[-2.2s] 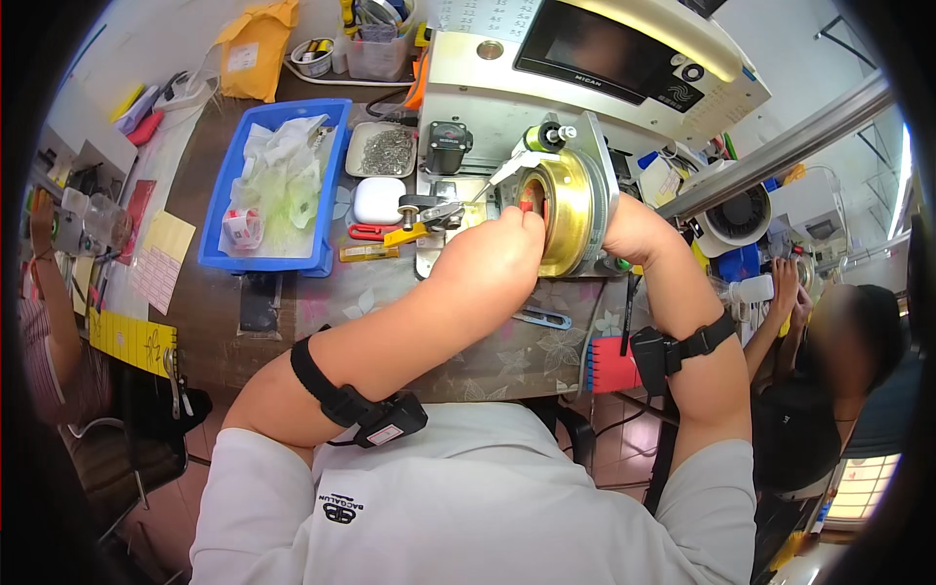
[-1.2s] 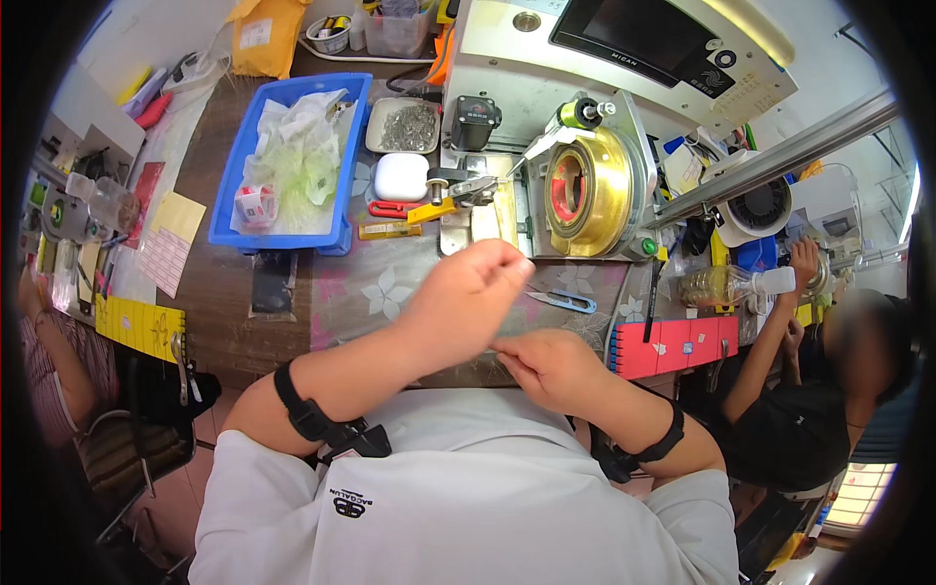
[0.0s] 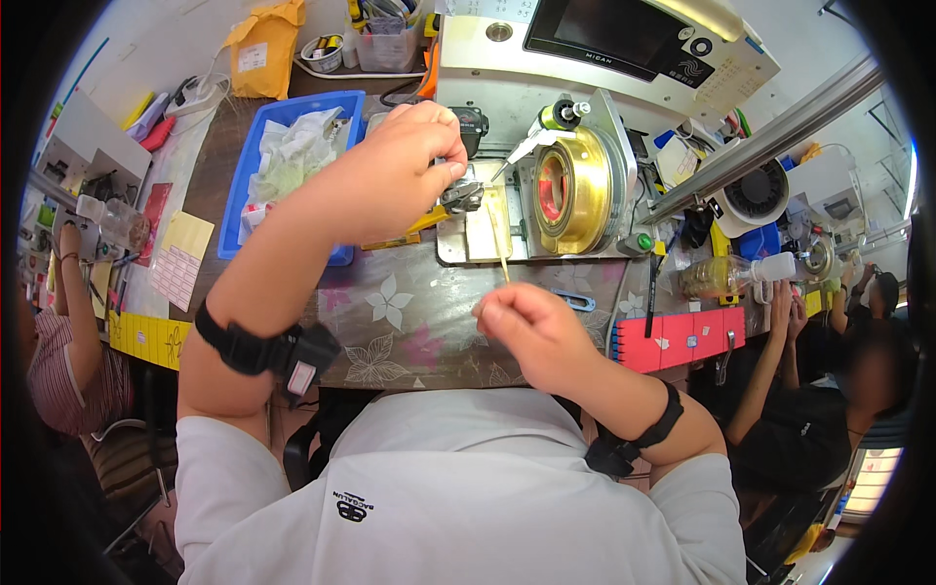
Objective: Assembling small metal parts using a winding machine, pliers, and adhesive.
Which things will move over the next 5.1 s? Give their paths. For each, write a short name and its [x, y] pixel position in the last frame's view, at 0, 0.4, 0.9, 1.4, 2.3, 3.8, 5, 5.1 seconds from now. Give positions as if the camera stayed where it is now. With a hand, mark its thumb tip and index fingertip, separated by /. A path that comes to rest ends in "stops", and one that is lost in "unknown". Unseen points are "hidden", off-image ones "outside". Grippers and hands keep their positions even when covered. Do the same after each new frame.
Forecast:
small metal hook with thin line: [462, 165] [484, 209] [496, 180] [488, 189] [488, 189] [488, 189] [488, 189] hidden
left hand: [452, 171]/[445, 168] [466, 234]/[463, 226] [480, 174]/[484, 169] [486, 270]/[470, 265] [484, 250]/[481, 248] [475, 245]/[471, 244] [413, 205]/[409, 204] [420, 233]/[414, 228]
right hand: [478, 326]/[478, 318] [499, 193]/[480, 203] [493, 168]/[476, 166] [502, 223]/[480, 226] [501, 272]/[500, 301] [508, 298]/[523, 321] [592, 334]/[593, 319] [633, 311]/[630, 300]

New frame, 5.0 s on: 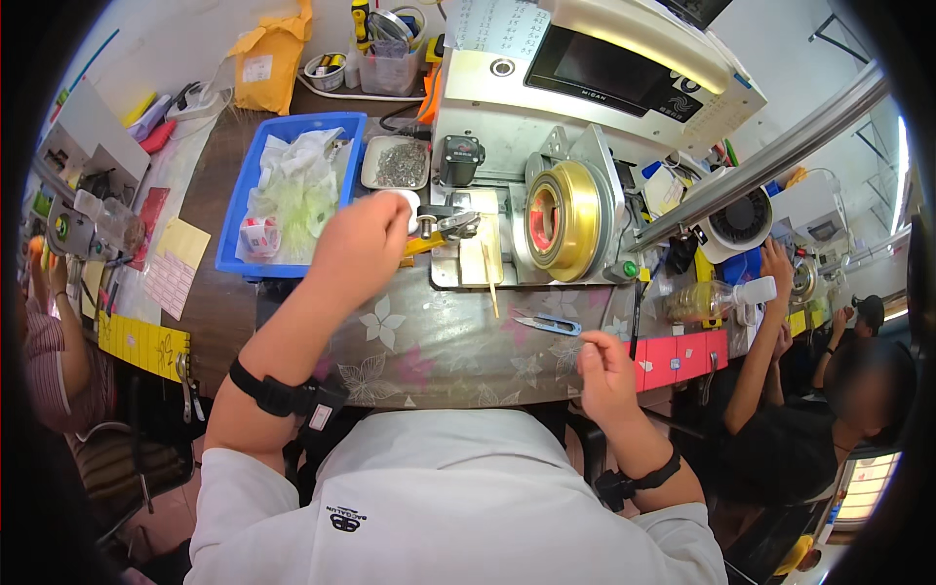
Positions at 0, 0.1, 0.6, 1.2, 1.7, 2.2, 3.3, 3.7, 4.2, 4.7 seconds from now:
left hand: [409, 224]/[405, 222] [414, 251]/[408, 246] [398, 314]/[402, 312] [397, 332]/[401, 331] [396, 328]/[401, 326] [399, 327]/[403, 324] [375, 317]/[379, 312] stops
right hand: [576, 352]/[577, 337] [616, 329]/[614, 319] [671, 307]/[658, 311] [670, 304]/[656, 312] [668, 304]/[653, 312] [669, 303]/[654, 311] [656, 299]/[642, 305] stops

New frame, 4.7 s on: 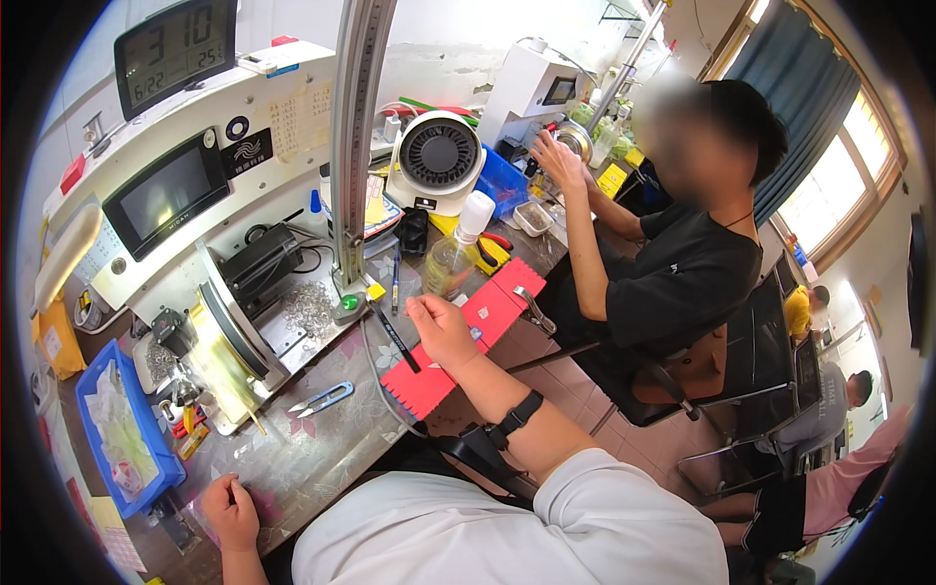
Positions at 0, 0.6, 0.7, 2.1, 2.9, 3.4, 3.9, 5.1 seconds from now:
blue thread snips: [325, 399] [325, 399] [325, 399] [325, 399] [325, 399] [325, 399] [325, 399] [299, 448]
left hand: [233, 485]/[234, 481] [233, 488]/[234, 483] [234, 487]/[234, 482] [232, 485]/[233, 481] [225, 489]/[224, 484] [230, 501]/[220, 505] [246, 507]/[246, 515] [154, 382]/[157, 381]
right hand: [409, 302]/[408, 313] [409, 306]/[409, 318] [410, 304]/[409, 316] [409, 302]/[408, 313] [515, 404]/[514, 404] [512, 521]/[513, 507] [511, 466]/[517, 461] [307, 453]/[299, 439]

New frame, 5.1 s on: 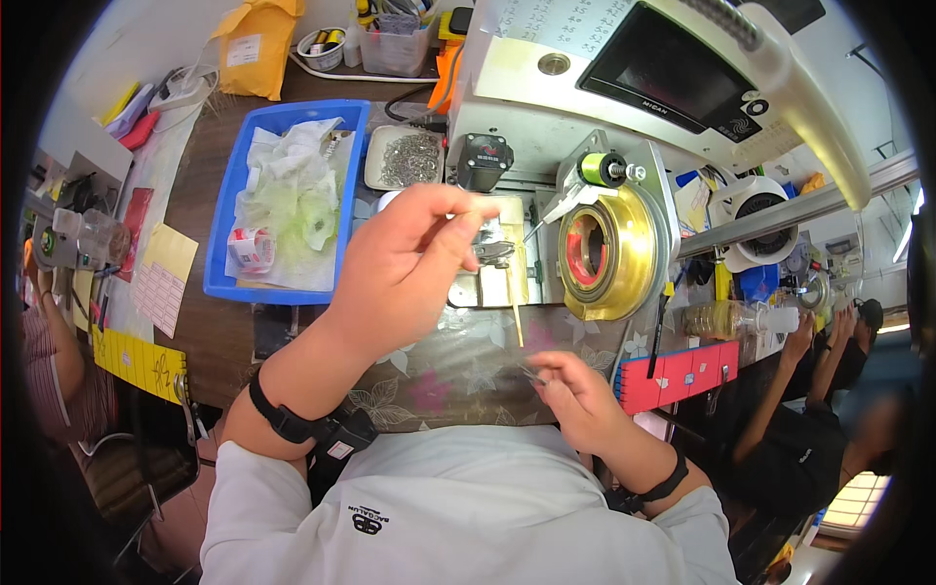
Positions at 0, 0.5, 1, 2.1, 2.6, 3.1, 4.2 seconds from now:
blue thread snips: [538, 379] [525, 340] [524, 330] [558, 363] hidden hidden hidden
small metal hook with thin line: [499, 214] [515, 240] [520, 244] [541, 319] hidden hidden hidden
left hand: [468, 218]/[471, 219] [495, 232]/[501, 227] [499, 251]/[505, 243] [521, 340]/[526, 326] [429, 293]/[425, 290] [458, 264]/[452, 244] [540, 233]/[532, 229]
right hand: [541, 388]/[529, 362] [545, 296]/[496, 313] [542, 283]/[500, 309] [552, 378]/[563, 347] [535, 275]/[518, 290] [555, 225]/[538, 218] [558, 210]/[535, 216]

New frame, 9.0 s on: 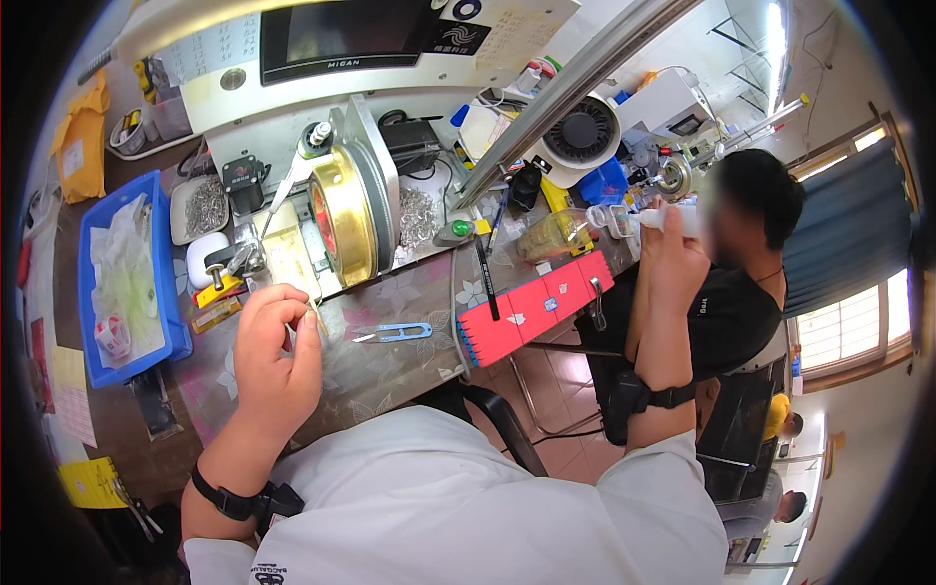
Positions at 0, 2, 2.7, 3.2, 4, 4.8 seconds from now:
white glue bottle with needle tip: [667, 221] [614, 212] stops
long black tweezer-like tool: [487, 279] [438, 319] [400, 297] [390, 290] [503, 291] [499, 238]
left hand: [309, 320]/[306, 316] [320, 319]/[314, 314] [319, 319]/[313, 310] [324, 320]/[317, 306] [318, 317]/[318, 311] [307, 296]/[306, 284]
right hand: [674, 209]/[672, 208] [405, 326]/[406, 306] [368, 305]/[369, 286] [354, 301]/[354, 285] [510, 285]/[501, 264] [406, 251]/[404, 242]

